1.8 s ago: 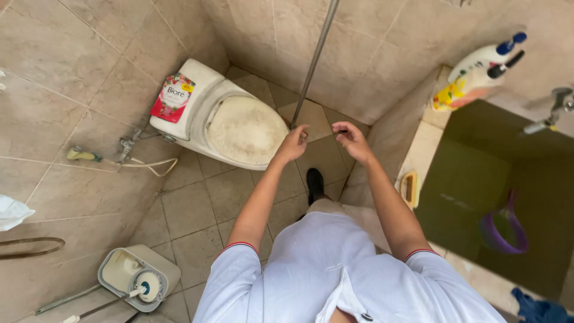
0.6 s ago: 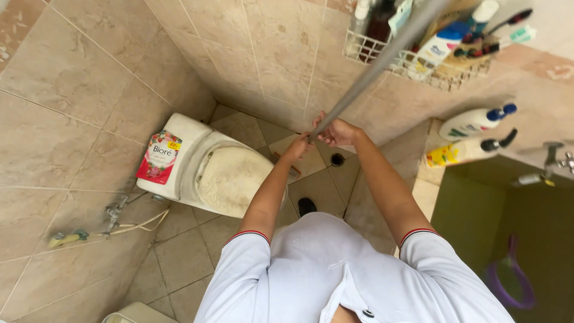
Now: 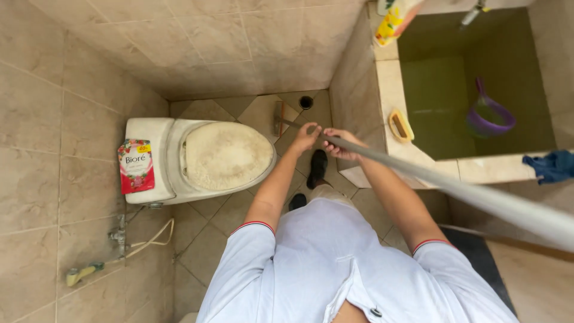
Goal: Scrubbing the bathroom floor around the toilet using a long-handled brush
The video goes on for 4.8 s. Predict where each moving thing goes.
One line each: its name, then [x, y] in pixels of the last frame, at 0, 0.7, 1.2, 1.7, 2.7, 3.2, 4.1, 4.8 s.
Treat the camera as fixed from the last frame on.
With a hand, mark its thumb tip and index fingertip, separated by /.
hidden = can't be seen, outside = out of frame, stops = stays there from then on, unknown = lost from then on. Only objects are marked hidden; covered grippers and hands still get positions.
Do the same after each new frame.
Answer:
long-handled floor brush with grey pole: [345, 145] [361, 183] [364, 194] [357, 190] [335, 170] [334, 152] [309, 136] [308, 131]
left hand: [322, 125]/[318, 124] [331, 175]/[343, 154] [340, 182]/[350, 167] [336, 187]/[345, 169] [313, 176]/[317, 154] [313, 161]/[312, 140] [290, 148]/[290, 125] [290, 144]/[287, 118]
right hand: [325, 133]/[323, 131] [345, 169]/[342, 159] [347, 179]/[346, 170] [341, 184]/[339, 181] [315, 168]/[313, 169] [314, 153]/[311, 152] [291, 139]/[286, 135] [289, 129]/[284, 127]

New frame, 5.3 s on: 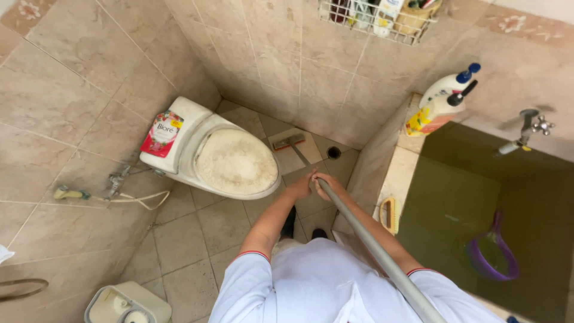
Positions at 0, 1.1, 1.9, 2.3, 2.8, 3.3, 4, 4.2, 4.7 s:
long-handled floor brush with grey pole: [328, 190] [331, 215] [334, 223] [340, 221] [340, 219] [337, 221] [320, 199] [315, 189] [315, 171]
left hand: [310, 193]/[319, 168] [324, 201]/[336, 193] [328, 207]/[338, 205] [331, 206]/[344, 202] [330, 207]/[340, 200] [325, 209]/[335, 198] [308, 187]/[316, 181] [303, 178]/[310, 173] [301, 166]/[307, 158]
right hand: [313, 182]/[312, 178] [322, 200]/[322, 193] [326, 205]/[328, 201] [331, 205]/[332, 200] [328, 203]/[327, 202] [323, 205]/[324, 202] [305, 186]/[306, 184] [299, 178]/[297, 177] [298, 164]/[299, 163]

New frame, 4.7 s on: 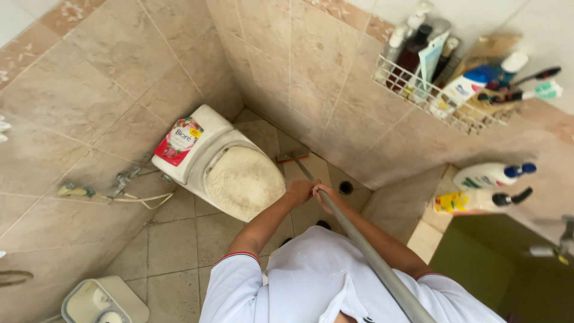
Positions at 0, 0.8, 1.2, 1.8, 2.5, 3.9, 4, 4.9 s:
long-handled floor brush with grey pole: [327, 200] [330, 182] [332, 179] [331, 181] [327, 201] [375, 284] stops
left hand: [314, 191]/[321, 185] [316, 179]/[320, 169] [318, 175]/[321, 167] [315, 176]/[318, 169] [315, 190]/[321, 184] [360, 264]/[376, 252] [364, 267]/[378, 251] [360, 247]/[368, 241]
right hand: [313, 191]/[314, 191] [313, 177]/[314, 179] [315, 175]/[316, 176] [317, 174]/[315, 175] [314, 192]/[313, 184] [367, 275]/[365, 272] [373, 272]/[369, 260] [366, 274]/[366, 271]

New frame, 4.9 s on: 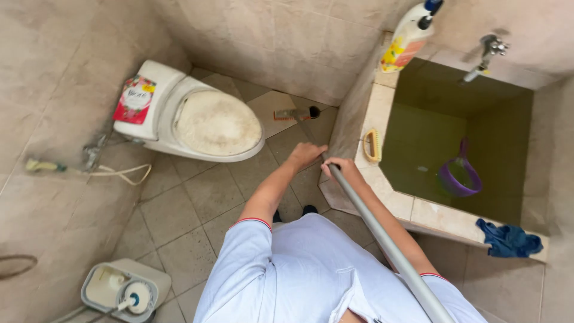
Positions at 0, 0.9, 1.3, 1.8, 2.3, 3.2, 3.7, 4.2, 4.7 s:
long-handled floor brush with grey pole: [338, 175] [300, 147] [287, 150] [262, 150] [257, 161] [262, 155] [258, 155] [258, 164] [257, 167]
left hand: [321, 157]/[326, 149] [271, 125]/[273, 109] [262, 135]/[267, 123] [250, 145]/[251, 132] [239, 152]/[234, 141] [239, 161]/[233, 154] [237, 159]/[230, 149] [239, 170]/[231, 159] [240, 173]/[230, 164]
right hand: [322, 167]/[322, 165] [281, 145]/[281, 148] [266, 154]/[263, 155] [237, 150]/[237, 156] [231, 160]/[233, 167] [240, 168]/[235, 170] [237, 165]/[234, 170] [236, 175]/[236, 181] [237, 175]/[236, 182]

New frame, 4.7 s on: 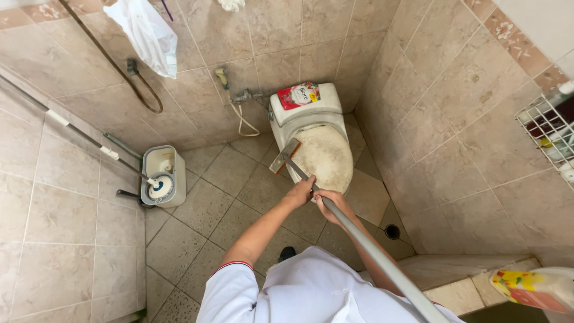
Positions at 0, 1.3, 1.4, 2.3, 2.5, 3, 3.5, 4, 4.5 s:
long-handled floor brush with grey pole: [331, 206] [357, 190] [357, 191] [353, 185] [356, 186] [359, 187] [359, 184] [360, 183] [362, 188]
left hand: [314, 195]/[315, 183] [344, 177]/[346, 168] [343, 177]/[347, 168] [346, 171]/[352, 166] [350, 171]/[356, 165] [352, 170]/[357, 169] [352, 167]/[358, 167] [353, 168]/[359, 167] [356, 173]/[360, 171]
right hand: [318, 196]/[311, 199] [349, 177]/[344, 175] [348, 177]/[344, 174] [349, 169]/[346, 165] [353, 168]/[351, 163] [357, 168]/[352, 164] [355, 164]/[350, 162] [356, 166]/[351, 166] [359, 171]/[355, 170]

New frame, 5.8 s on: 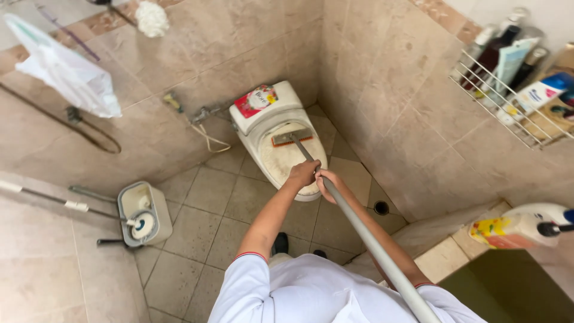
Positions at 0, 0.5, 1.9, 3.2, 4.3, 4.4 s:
long-handled floor brush with grey pole: [330, 187] [314, 190] [307, 191] [311, 184] [338, 180] [338, 180]
left hand: [316, 175]/[319, 168] [294, 180]/[298, 173] [288, 171]/[292, 179] [296, 179]/[294, 173] [317, 179]/[312, 172] [317, 180]/[312, 174]
right hand: [315, 179]/[313, 179] [294, 188]/[292, 189] [285, 191]/[283, 194] [292, 185]/[290, 188] [324, 187]/[324, 189] [324, 186]/[323, 189]

